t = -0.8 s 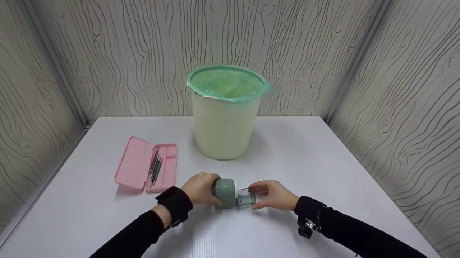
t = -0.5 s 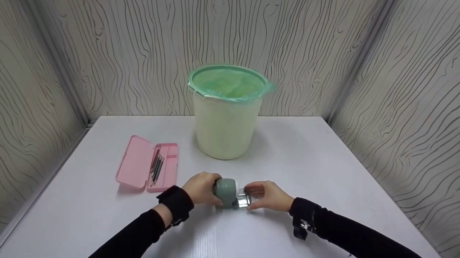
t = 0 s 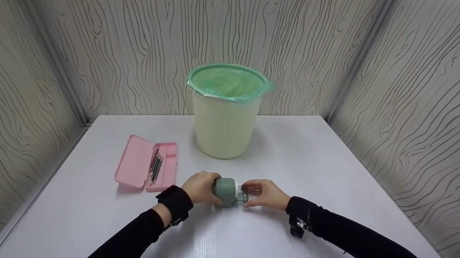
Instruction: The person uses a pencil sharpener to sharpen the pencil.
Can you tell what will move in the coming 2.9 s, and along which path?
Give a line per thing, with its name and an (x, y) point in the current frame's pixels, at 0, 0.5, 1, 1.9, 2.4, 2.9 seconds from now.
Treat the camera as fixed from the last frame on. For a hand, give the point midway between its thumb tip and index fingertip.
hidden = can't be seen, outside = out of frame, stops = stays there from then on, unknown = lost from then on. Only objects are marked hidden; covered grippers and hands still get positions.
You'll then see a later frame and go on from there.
green pencil sharpener: (226, 192) (226, 192) (226, 192) (225, 189) (264, 162) (300, 154)
left hand: (227, 199) (227, 199) (227, 199) (226, 193) (202, 166) (198, 153)
right hand: (248, 202) (236, 204) (234, 204) (234, 202) (272, 177) (305, 170)

